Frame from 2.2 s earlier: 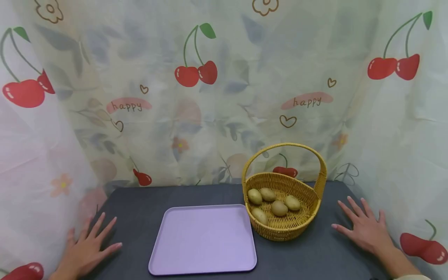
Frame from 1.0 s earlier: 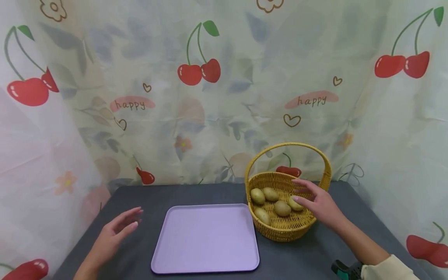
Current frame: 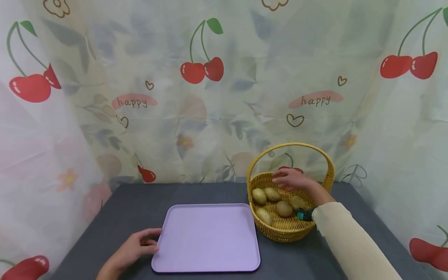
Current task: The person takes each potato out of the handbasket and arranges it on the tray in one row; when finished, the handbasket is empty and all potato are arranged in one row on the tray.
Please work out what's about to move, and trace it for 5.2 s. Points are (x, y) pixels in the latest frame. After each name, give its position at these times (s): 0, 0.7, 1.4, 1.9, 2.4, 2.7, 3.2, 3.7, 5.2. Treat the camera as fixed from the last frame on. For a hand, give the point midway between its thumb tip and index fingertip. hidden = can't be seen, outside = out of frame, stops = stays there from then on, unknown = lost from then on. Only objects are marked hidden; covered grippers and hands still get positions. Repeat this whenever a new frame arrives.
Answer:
brownish-yellow oval potato: (272, 194) (271, 194) (272, 192) (272, 194) (260, 213) (245, 224) (216, 231) (193, 229) (169, 233)
right hand: (271, 176) (264, 192) (269, 190) (268, 192) (254, 210) (239, 221) (212, 228) (192, 226) (169, 231)

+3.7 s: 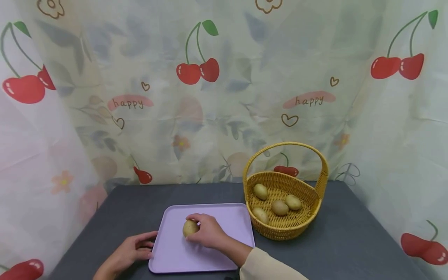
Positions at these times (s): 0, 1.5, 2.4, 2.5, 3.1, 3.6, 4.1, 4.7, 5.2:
brownish-yellow oval potato: (190, 229) (166, 234) stops
right hand: (189, 226) (166, 232) (169, 231) (172, 230) (197, 223) (222, 204) (250, 187) (254, 182) (255, 187)

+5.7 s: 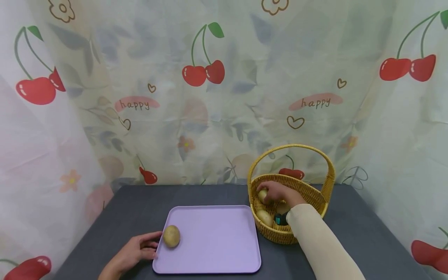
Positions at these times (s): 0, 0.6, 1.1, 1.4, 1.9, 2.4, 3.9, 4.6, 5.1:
pale yellow oval potato: (263, 195) (265, 195) (267, 205) (264, 211) (241, 221) (222, 228) (188, 233) (188, 236) (191, 236)
right hand: (260, 195) (261, 195) (262, 203) (259, 209) (237, 218) (219, 225) (189, 230) (188, 232) (192, 230)

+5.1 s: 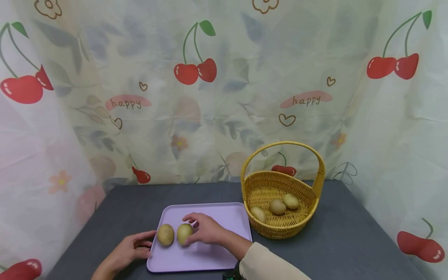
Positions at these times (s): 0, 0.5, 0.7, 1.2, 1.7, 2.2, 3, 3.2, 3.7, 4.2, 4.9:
round brown potato: (278, 207) (278, 207) (278, 207) (278, 207) (278, 207) (278, 207) (278, 207) (278, 207) (278, 207) (277, 208) (270, 196)
right hand: (186, 228) (187, 229) (186, 229) (183, 231) (185, 230) (198, 220) (250, 193) (258, 189) (263, 196) (268, 206) (263, 198)

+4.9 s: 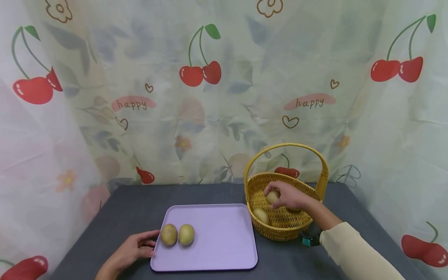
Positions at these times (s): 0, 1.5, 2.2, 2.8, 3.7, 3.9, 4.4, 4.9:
round brown potato: (273, 198) (206, 229) (202, 231) (205, 230) (201, 233) stops
right hand: (266, 199) (203, 225) (200, 227) (201, 227) (198, 229) (200, 228) (211, 222) (244, 211)

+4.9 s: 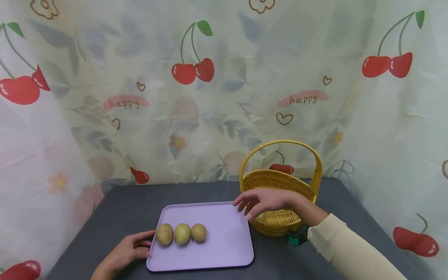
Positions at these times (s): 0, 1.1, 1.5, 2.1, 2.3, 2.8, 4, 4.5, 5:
elongated yellow potato: (256, 212) (256, 212) (257, 212) (260, 215) (260, 214) (256, 201) (217, 228) (214, 229) (213, 231)
right hand: (240, 209) (249, 200) (250, 207) (254, 213) (255, 210) (252, 195) (216, 222) (212, 222) (211, 226)

